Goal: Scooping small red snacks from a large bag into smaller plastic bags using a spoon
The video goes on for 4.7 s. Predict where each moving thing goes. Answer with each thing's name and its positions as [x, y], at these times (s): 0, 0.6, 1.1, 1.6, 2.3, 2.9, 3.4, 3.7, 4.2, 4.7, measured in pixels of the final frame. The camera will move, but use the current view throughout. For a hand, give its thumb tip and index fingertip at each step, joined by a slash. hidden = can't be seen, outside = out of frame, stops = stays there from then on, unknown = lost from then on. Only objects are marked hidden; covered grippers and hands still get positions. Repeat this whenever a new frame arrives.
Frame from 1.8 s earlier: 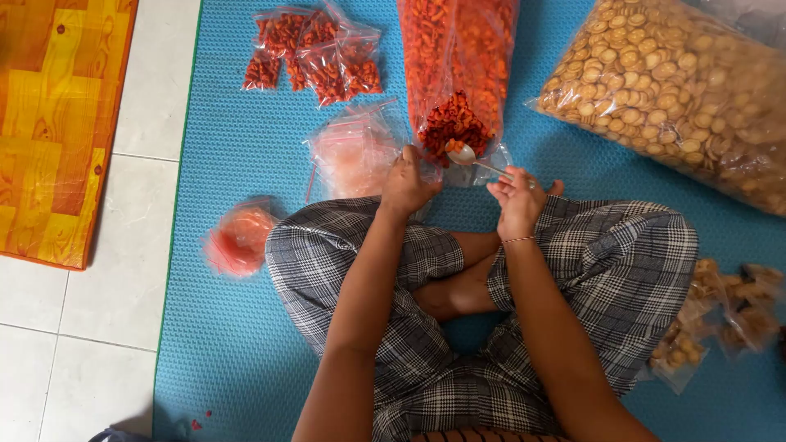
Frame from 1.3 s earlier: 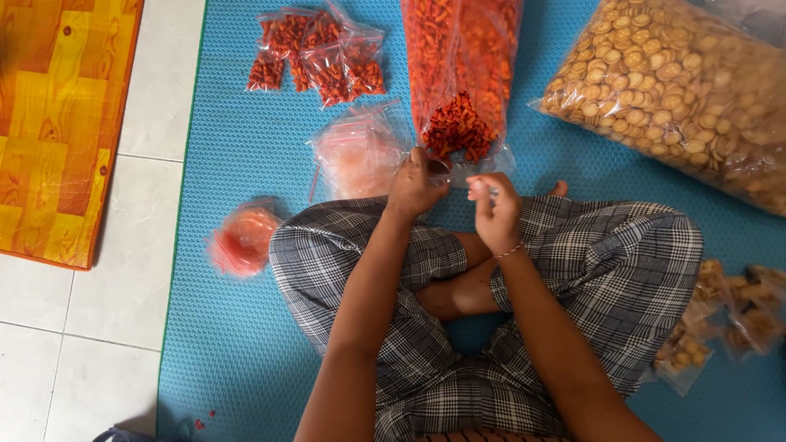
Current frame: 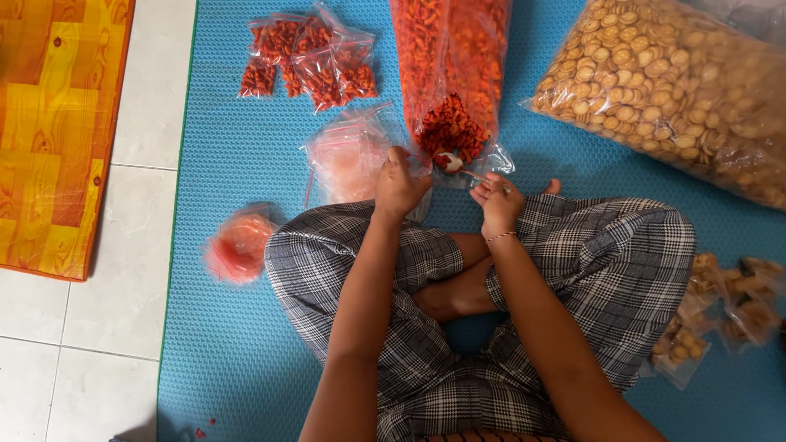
metal spoon: [468, 173] [470, 174] [446, 181] [464, 170] [464, 173] [466, 171] [461, 177] [462, 173] [455, 172] [466, 168]
right hand: [499, 179]/[489, 174] [507, 166]/[496, 168] [471, 183]/[461, 183] [487, 174]/[479, 170] [499, 181]/[487, 174] [506, 177]/[491, 173] [505, 172]/[484, 176] [502, 179]/[483, 178] [486, 174]/[474, 172] [499, 172]/[486, 168]

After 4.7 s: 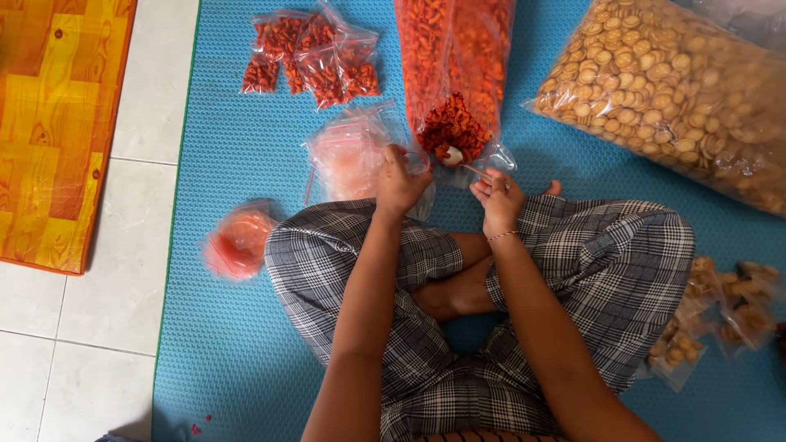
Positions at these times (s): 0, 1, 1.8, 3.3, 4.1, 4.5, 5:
metal spoon: [469, 168] [467, 168] [468, 170] [448, 182] [470, 118] [472, 114] [484, 117]
small clear zip bag for red snacks: [416, 165] [425, 170] [411, 162] [428, 168] [434, 167] stops
left hand: [429, 172]/[404, 155] [438, 175]/[415, 157] [424, 168]/[401, 152] [441, 178]/[423, 159] [445, 179]/[428, 154] stops
right hand: [502, 173]/[489, 169] [505, 174]/[489, 176] [501, 174]/[487, 171] [475, 184]/[463, 183] [498, 125]/[491, 122] [492, 122]/[484, 118] [521, 121]/[511, 119]

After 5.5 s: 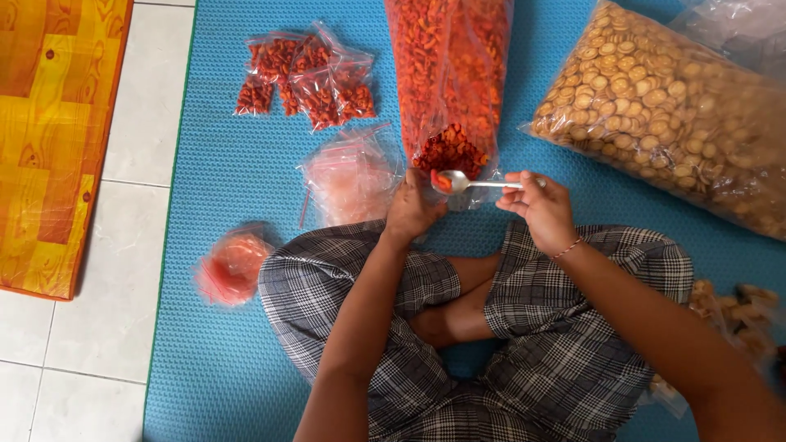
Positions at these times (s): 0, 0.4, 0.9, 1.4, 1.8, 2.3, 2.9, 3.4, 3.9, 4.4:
metal spoon: [481, 184] [453, 208] [467, 175] [465, 177] [462, 195] [465, 185] [455, 177] [468, 181] [443, 205] [457, 191]
small clear zip bag for red snacks: [432, 195] [432, 197] [429, 198] [426, 197] [428, 199] [426, 196] [425, 196] [424, 198] [424, 198] [420, 206]
left hand: [443, 206]/[423, 180] [445, 207]/[425, 182] [437, 208]/[416, 188] [435, 206]/[415, 186] [438, 209]/[416, 187] [434, 205]/[414, 187] [434, 208]/[415, 188] [434, 210]/[414, 188] [438, 209]/[415, 189] [424, 218]/[408, 199]
right hand: [526, 173]/[510, 177] [463, 215]/[460, 207] [486, 186]/[482, 179] [498, 191]/[488, 184] [511, 187]/[490, 191] [512, 190]/[490, 193] [485, 186]/[474, 180] [523, 185]/[498, 183] [463, 207]/[453, 207] [486, 193]/[475, 191]

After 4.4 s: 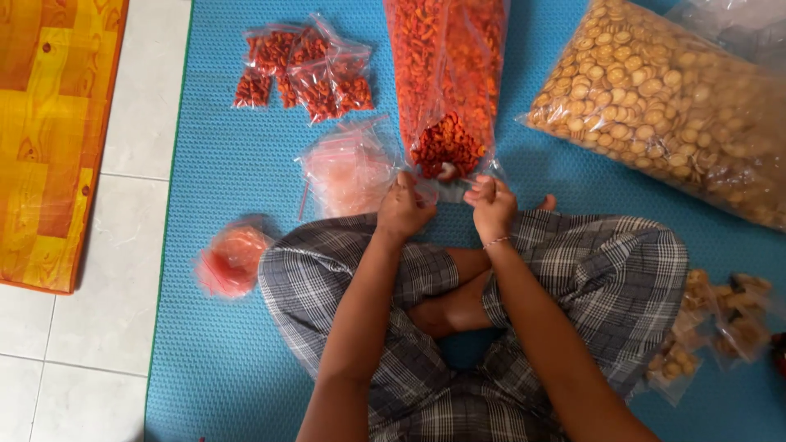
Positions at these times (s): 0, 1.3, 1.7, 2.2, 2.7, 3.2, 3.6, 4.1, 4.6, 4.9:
metal spoon: [461, 179] [468, 171] [454, 181] [455, 184] [468, 175] [445, 196] [471, 183] [453, 180] [467, 176] [455, 191]
right hand: [490, 181]/[479, 178] [499, 179]/[491, 177] [479, 184]/[473, 180] [483, 186]/[475, 184] [511, 175]/[498, 176] [464, 196]/[454, 196] [495, 183]/[488, 182] [477, 184]/[471, 182] [512, 174]/[493, 175] [488, 186]/[471, 190]

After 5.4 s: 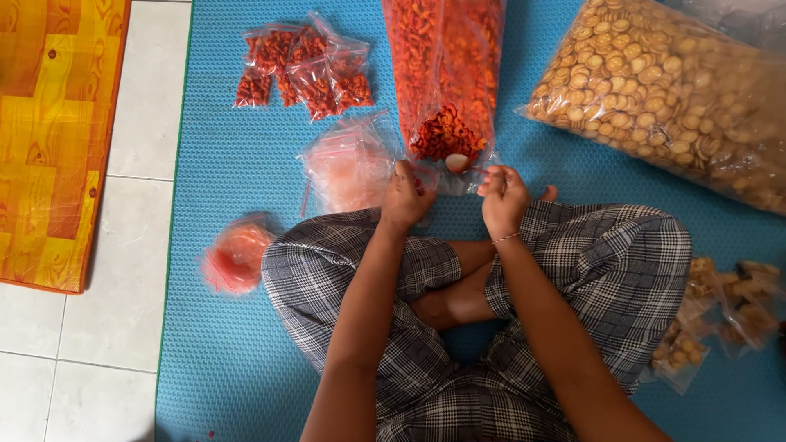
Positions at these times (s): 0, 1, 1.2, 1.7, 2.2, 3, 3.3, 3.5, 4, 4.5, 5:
metal spoon: [474, 169] [471, 168] [472, 169] [448, 189] [482, 178] [460, 174] [462, 173] [468, 169] [454, 186] [468, 173] [457, 175]
right hand: [500, 170]/[491, 171] [516, 168]/[496, 168] [522, 164]/[501, 167] [467, 187]/[455, 188] [498, 173]/[494, 176] [488, 179]/[478, 174] [491, 178]/[481, 174] [502, 176]/[490, 171] [485, 179]/[470, 184] [496, 174]/[485, 174] [494, 175]/[478, 174]

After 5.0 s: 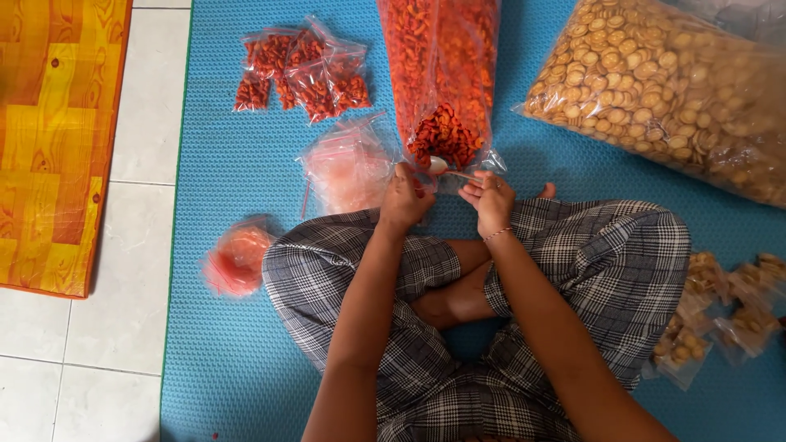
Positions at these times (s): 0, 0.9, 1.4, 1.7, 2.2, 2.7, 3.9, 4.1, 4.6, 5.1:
metal spoon: [456, 173] [470, 161] [453, 202] stops
small clear zip bag for red snacks: [421, 184] [420, 180] [426, 166] [462, 146] [460, 135] [473, 136] [459, 151] [456, 156] stops
left hand: [429, 194]/[411, 176] [429, 175]/[410, 160] [441, 157]/[413, 143] [483, 146]/[438, 107] [464, 166]/[451, 132] [472, 162]/[467, 151] [466, 152]/[460, 163] [457, 143]/[458, 144] [442, 144]/[445, 144] [453, 147]/[450, 138]
right hand: [492, 173]/[476, 172] [503, 172]/[492, 169] [451, 191]/[456, 172] [470, 145]/[471, 151] [460, 140]/[463, 118] [458, 137]/[466, 107] [474, 134]/[474, 129] [472, 138]/[470, 132] [463, 142]/[463, 130] [467, 146]/[467, 137]

